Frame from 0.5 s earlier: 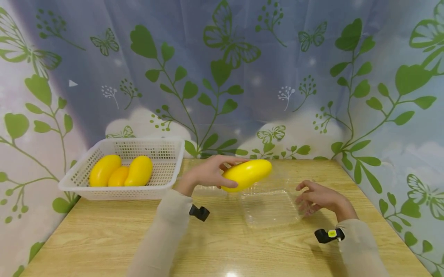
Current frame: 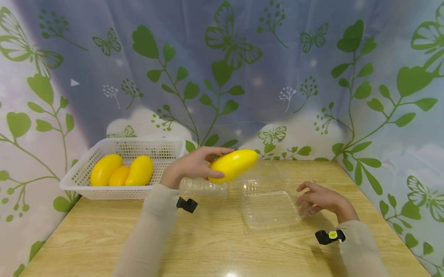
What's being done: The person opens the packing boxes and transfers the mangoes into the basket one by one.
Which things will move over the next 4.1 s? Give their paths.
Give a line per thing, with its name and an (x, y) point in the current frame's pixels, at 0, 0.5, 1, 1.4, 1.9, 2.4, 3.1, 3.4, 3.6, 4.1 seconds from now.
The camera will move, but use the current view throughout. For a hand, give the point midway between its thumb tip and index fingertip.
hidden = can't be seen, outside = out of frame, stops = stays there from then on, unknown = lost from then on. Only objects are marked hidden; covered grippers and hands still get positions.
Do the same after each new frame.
yellow mango: (232, 165) (221, 158) (210, 156) (198, 150) (189, 148) (176, 144) (166, 144) (163, 146) (160, 146) (157, 154)
left hand: (229, 162) (218, 155) (208, 153) (196, 148) (188, 146) (175, 142) (165, 141) (164, 141) (163, 141) (162, 148)

